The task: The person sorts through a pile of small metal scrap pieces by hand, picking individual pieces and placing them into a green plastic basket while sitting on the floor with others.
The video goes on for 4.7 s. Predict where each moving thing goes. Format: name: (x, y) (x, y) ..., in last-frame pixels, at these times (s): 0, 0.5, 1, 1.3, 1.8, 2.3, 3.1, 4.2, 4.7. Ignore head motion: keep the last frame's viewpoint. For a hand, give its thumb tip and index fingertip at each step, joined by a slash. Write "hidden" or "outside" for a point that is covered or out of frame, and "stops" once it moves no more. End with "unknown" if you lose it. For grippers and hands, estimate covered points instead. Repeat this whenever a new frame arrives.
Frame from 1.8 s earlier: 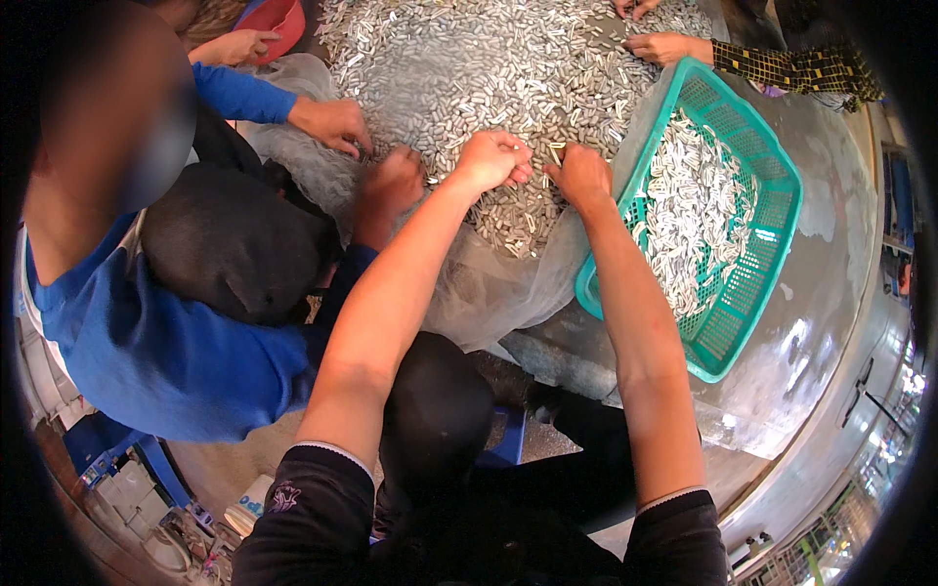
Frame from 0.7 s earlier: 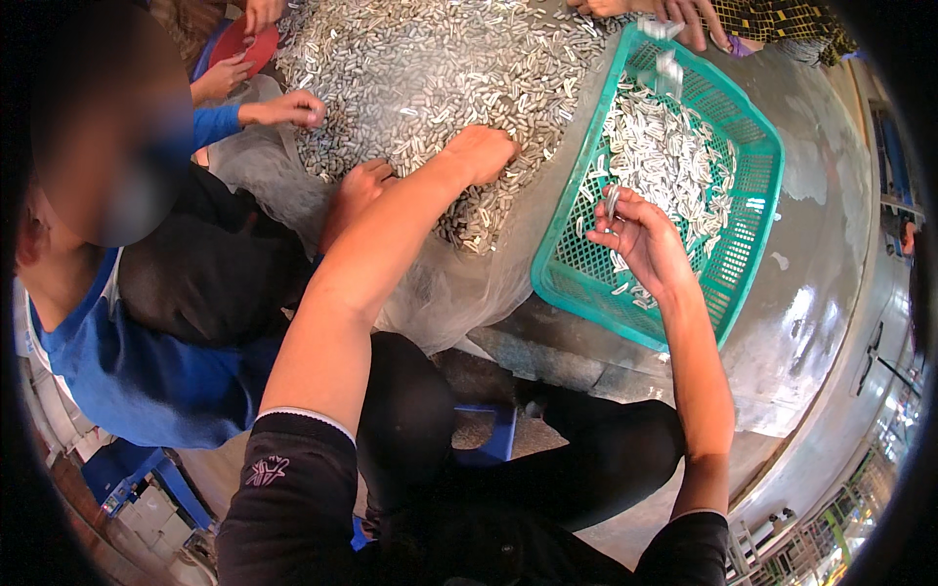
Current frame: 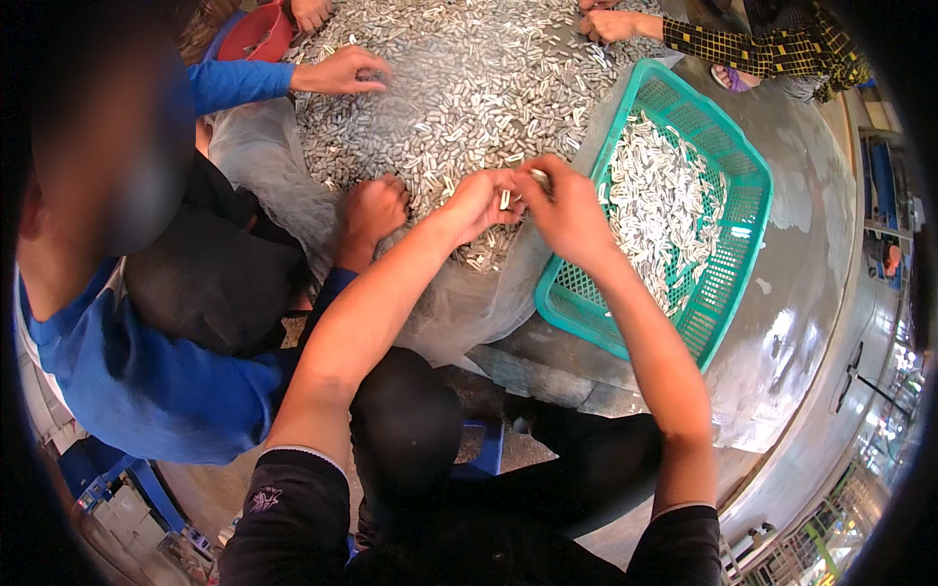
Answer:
handful of small metal pieces: (504, 198) (438, 176) (429, 111) (427, 112) hidden hidden hidden hidden hidden
left hand: (516, 180)/(533, 186) (441, 146)/(449, 158) (429, 74)/(445, 91) (431, 64)/(458, 81) (451, 147)/(463, 142) (464, 190)/(449, 181) (490, 189)/(468, 182) (496, 181)/(479, 178) (493, 173)/(475, 171)
right hand: (520, 177)/(526, 178) (526, 92)/(574, 66) (513, 152)/(521, 121) (511, 141)/(497, 117) (531, 189)/(528, 178) (484, 194)/(495, 182) (520, 153)/(521, 148) (551, 144)/(559, 140) (545, 143)/(552, 141)

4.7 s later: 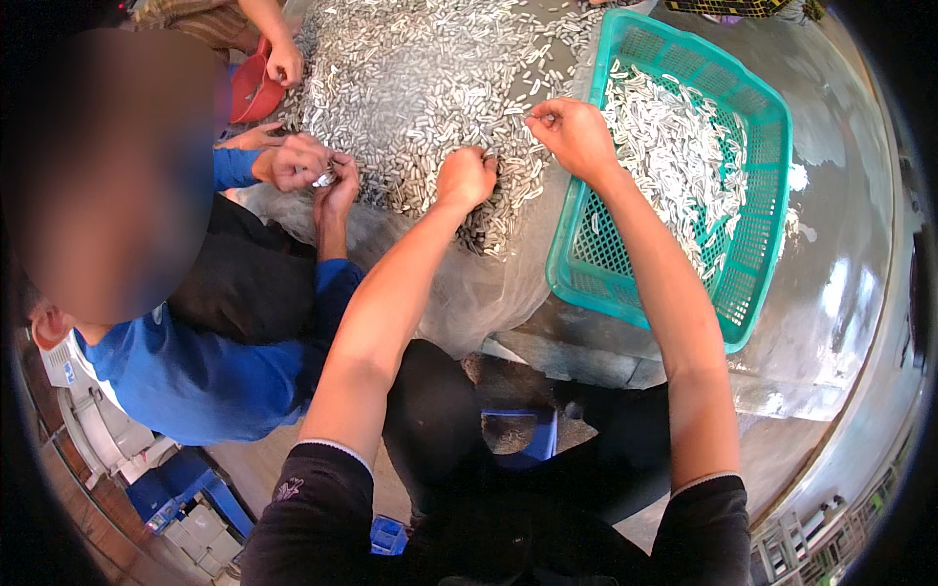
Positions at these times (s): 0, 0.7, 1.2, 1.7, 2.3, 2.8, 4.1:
left hand: (497, 162)/(480, 163) (492, 155)/(476, 167) (672, 206)/(661, 172) (608, 397)/(625, 342) (597, 420)/(627, 342) (606, 430)/(638, 362) (613, 439)/(651, 375)
right hand: (529, 121)/(538, 117) (581, 176)/(587, 168) (730, 231)/(716, 197) (683, 237)/(688, 215) (670, 148)/(679, 137) (682, 150)/(682, 151) (652, 262)/(635, 234)

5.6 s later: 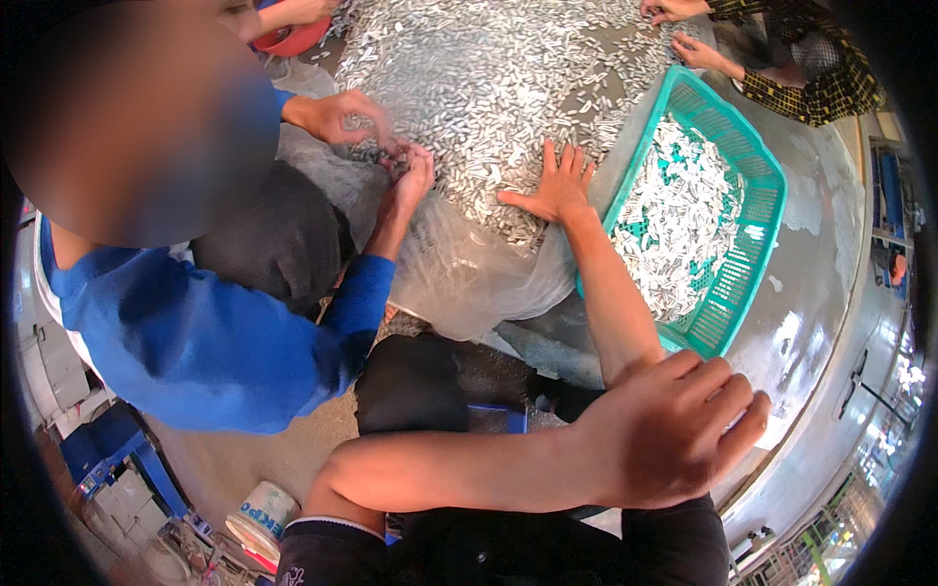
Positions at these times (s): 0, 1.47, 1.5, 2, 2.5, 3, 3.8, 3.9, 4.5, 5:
translucent plastic sheet: (484, 271) (484, 271) (484, 271) (492, 302) (478, 308) (488, 294) stops
left hand: (722, 440)/(747, 398) (562, 202)/(556, 194) (539, 216)/(531, 208) (477, 269)/(466, 267) (475, 246)/(482, 249) (505, 205)/(511, 186) (450, 199)/(453, 187) (451, 181)/(454, 169) (467, 178)/(477, 184) (481, 216)/(493, 215)
right hand: (503, 199)/(550, 140) (540, 290)/(538, 271) (545, 298)/(544, 283) (514, 296)/(525, 285) (528, 244)/(520, 248) (583, 170)/(582, 155) (496, 173)/(499, 168) (500, 174)/(501, 174) (503, 190)/(504, 180) (572, 171)/(568, 153)

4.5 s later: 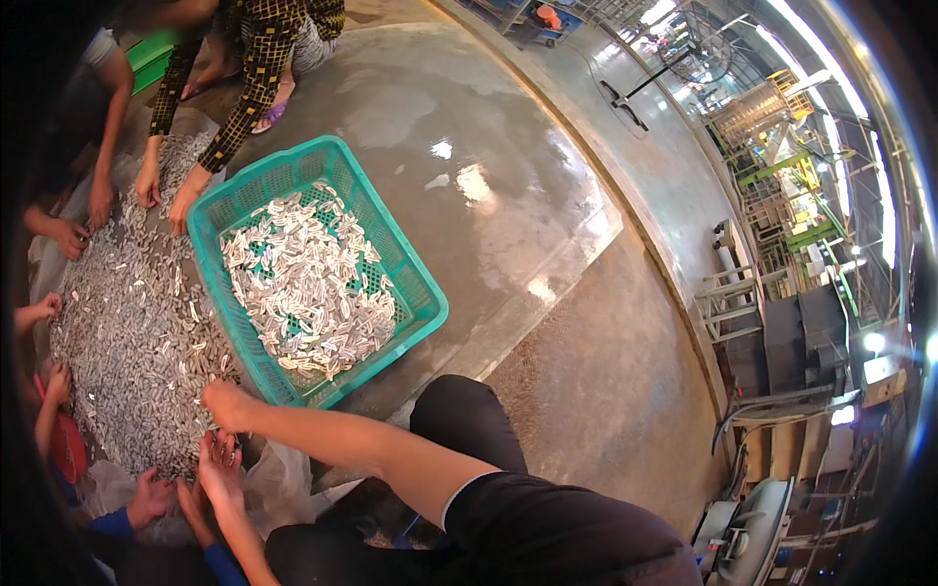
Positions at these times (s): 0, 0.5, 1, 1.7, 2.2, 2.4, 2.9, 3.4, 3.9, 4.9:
handful of small metal pieces: hidden hidden (236, 457) (236, 465) (241, 460) (235, 451) (237, 466) (233, 462) (235, 477) (252, 498)
left hand: (198, 438)/(210, 429) (229, 445)/(233, 435) (225, 450)/(230, 440) (217, 448)/(231, 451) (218, 446)/(230, 438) (202, 450)/(217, 429) (218, 452)/(226, 449) (209, 453)/(222, 442) (211, 471)/(219, 463) (230, 489)/(237, 486)
right hand: (219, 415)/(214, 408) (214, 361)/(204, 353) (228, 399)/(220, 385) (213, 410)/(210, 394) (212, 402)/(213, 391) (225, 442)/(226, 436) (217, 426)/(213, 414) (229, 460)/(227, 450) (224, 442)/(232, 434) (236, 451)/(230, 440)

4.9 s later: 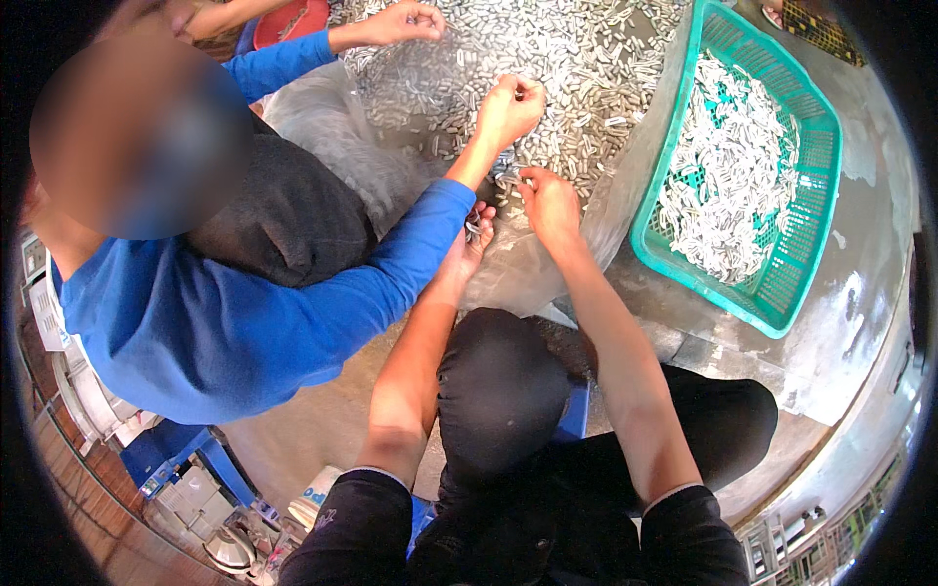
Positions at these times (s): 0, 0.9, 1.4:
handful of small metal pieces: (473, 229) (495, 225) (509, 222)
left hand: (462, 200)/(474, 206) (496, 180)/(514, 182) (507, 190)/(519, 203)
right hand: (522, 189)/(527, 175) (513, 211)/(514, 199) (559, 147)/(571, 134)

